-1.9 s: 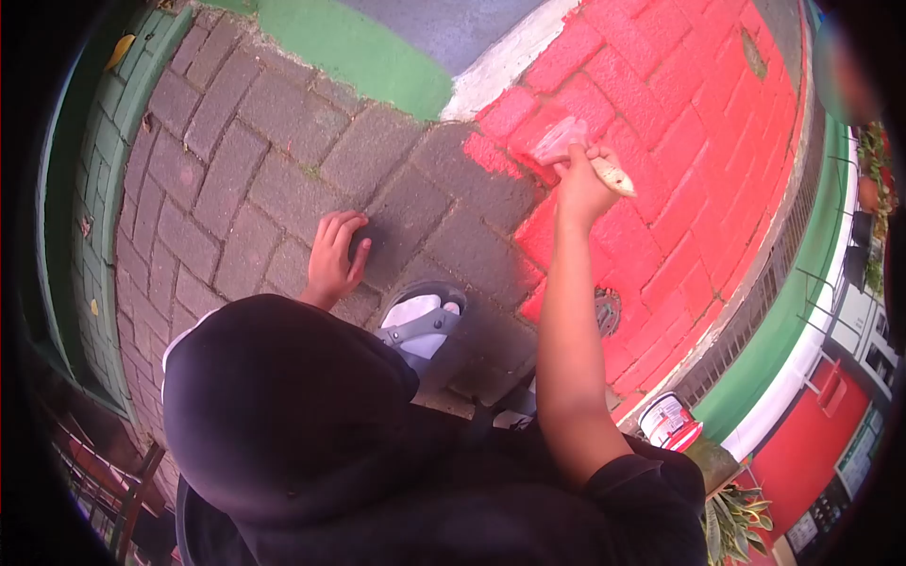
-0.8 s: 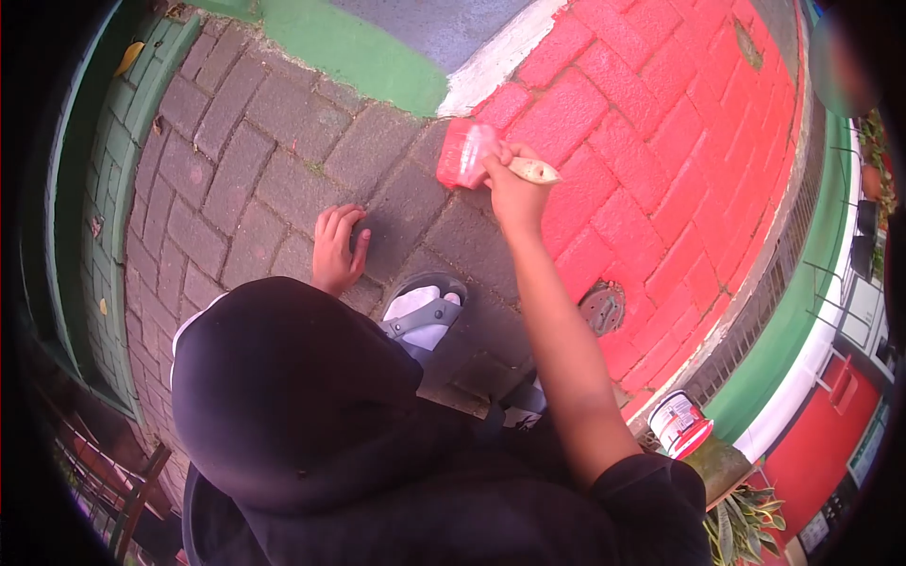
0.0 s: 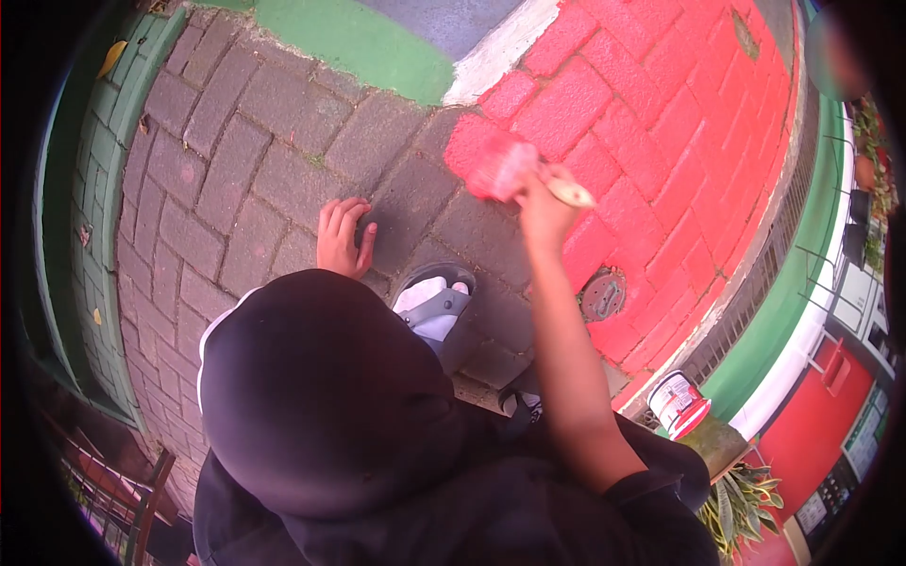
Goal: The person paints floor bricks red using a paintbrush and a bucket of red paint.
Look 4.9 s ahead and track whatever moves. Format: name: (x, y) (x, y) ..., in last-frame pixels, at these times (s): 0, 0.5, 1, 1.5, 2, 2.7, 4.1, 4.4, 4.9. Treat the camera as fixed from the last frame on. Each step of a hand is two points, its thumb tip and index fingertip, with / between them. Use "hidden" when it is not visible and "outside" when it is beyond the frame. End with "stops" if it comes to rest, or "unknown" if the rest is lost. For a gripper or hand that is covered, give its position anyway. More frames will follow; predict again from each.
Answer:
wooden-handled paintbrush: (531, 175) (484, 146) (483, 157) (461, 161) (467, 157) (473, 140) (456, 149) (574, 217) (511, 159)
right hand: (527, 169)/(534, 174) (472, 142)/(480, 161) (484, 148)/(493, 163) (459, 187)/(462, 182) (465, 176)/(465, 175) (468, 161)/(457, 154) (447, 150)/(451, 154) (560, 198)/(559, 211) (506, 150)/(515, 165)

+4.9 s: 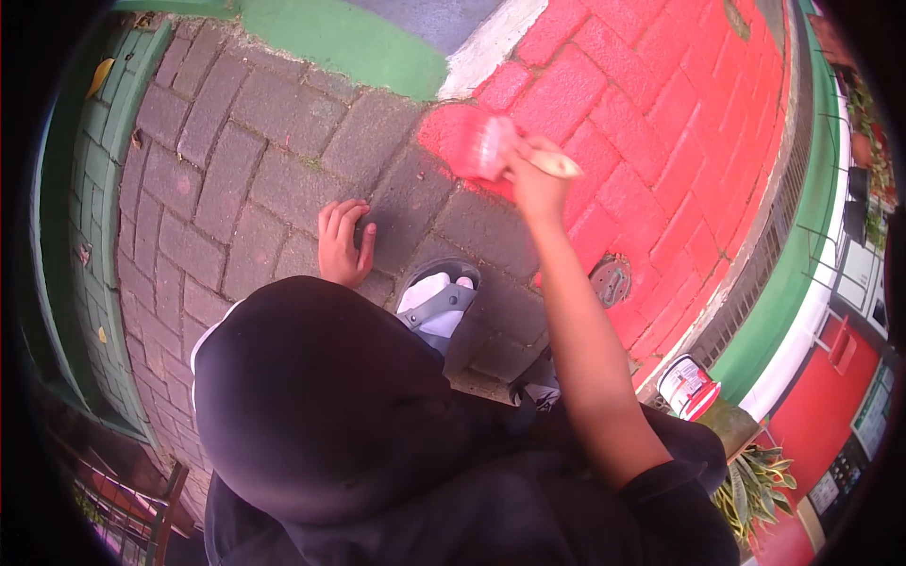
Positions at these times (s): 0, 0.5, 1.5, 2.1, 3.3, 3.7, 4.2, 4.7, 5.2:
wooden-handled paintbrush: (510, 150) (473, 149) (460, 114) (452, 122) (467, 89) (498, 94) (534, 113) (580, 172) (597, 188)
right hand: (504, 142)/(515, 157) (469, 155)/(482, 162) (459, 126)/(460, 127) (454, 122)/(462, 128) (476, 97)/(490, 101) (506, 109)/(518, 109) (531, 121)/(548, 123) (564, 166)/(578, 184) (579, 189)/(586, 206)

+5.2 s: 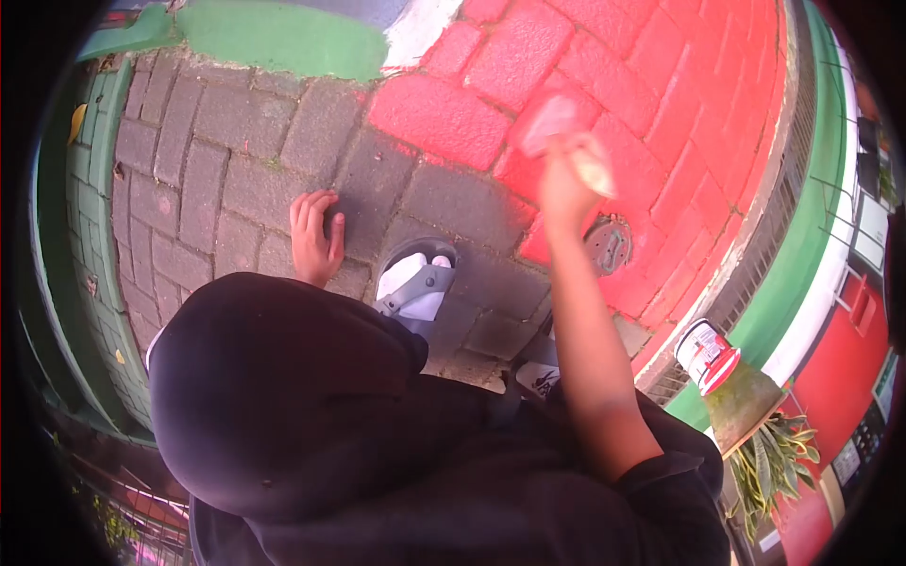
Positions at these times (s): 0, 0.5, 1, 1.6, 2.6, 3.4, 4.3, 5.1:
wooden-handled paintbrush: (566, 141) (599, 79) (592, 74) (538, 63) (785, 314) (723, 388) (717, 400) (724, 387)
right hand: (546, 145)/(556, 164) (580, 72)/(589, 83) (571, 72)/(583, 79) (512, 67)/(514, 77) (796, 311)/(794, 312) (727, 381)/(728, 388) (723, 401)/(723, 401) (728, 381)/(727, 388)

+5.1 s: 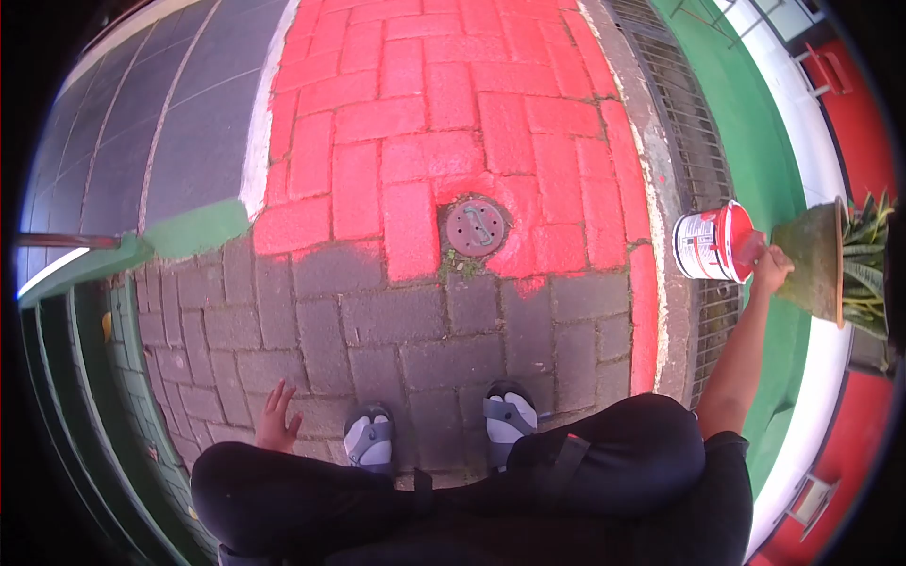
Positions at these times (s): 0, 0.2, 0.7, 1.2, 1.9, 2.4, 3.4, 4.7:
wooden-handled paintbrush: (762, 253) (763, 251) (765, 251) (793, 204) (313, 244) (298, 269) (347, 253) (380, 256)
left hand: (300, 419)/(292, 391) (317, 426)/(310, 397) (328, 432)/(323, 403) (304, 427)/(300, 399) (303, 385)/(295, 378) (309, 386)/(301, 376) (315, 384)/(304, 371) (317, 380)/(306, 361)
right hand: (760, 244)/(764, 251) (756, 243)/(761, 248) (761, 243)/(766, 247) (800, 214)/(793, 200) (317, 239)/(326, 232) (301, 266)/(311, 257) (340, 252)/(338, 253) (370, 253)/(373, 254)

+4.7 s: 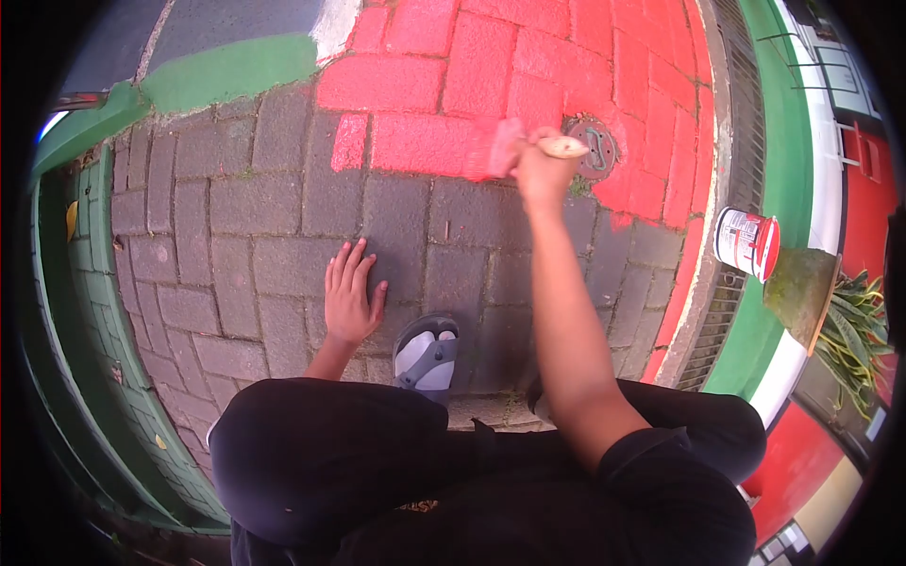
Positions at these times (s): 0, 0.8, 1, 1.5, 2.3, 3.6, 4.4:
wooden-handled paintbrush: (529, 147) (522, 135) (419, 167) (474, 128) (310, 108) (307, 159) (304, 137)
left hand: (382, 282)/(370, 256) (382, 282)/(371, 256) (380, 283)/(371, 257) (378, 285)/(369, 263) (378, 294)/(380, 276) stops
right hand: (512, 139)/(524, 142) (498, 139)/(510, 148) (418, 163)/(422, 166) (454, 131)/(460, 133) (309, 125)/(313, 130) (311, 184)/(311, 181) (305, 150)/(307, 155)

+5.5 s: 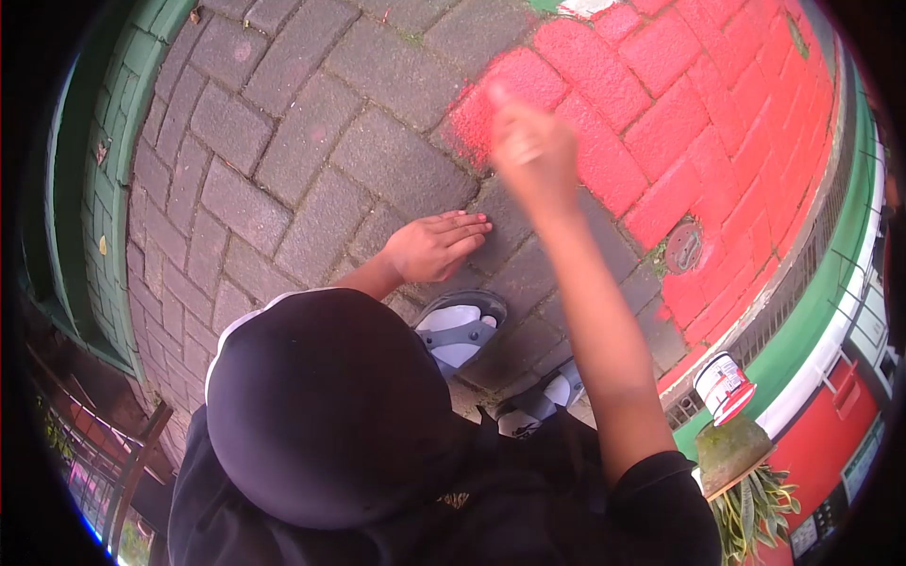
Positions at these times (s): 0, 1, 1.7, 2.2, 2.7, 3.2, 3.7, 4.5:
wooden-handled paintbrush: (510, 119) (521, 73) (535, 96) (561, 61) (519, 112) (485, 143) (524, 144) (524, 107)
right hand: (508, 104)/(510, 123) (500, 85)/(506, 93) (524, 105)/(525, 108) (529, 71)/(531, 76) (508, 100)/(512, 106) (464, 149)/(480, 163) (520, 144)/(541, 155) (525, 114)/(533, 123)

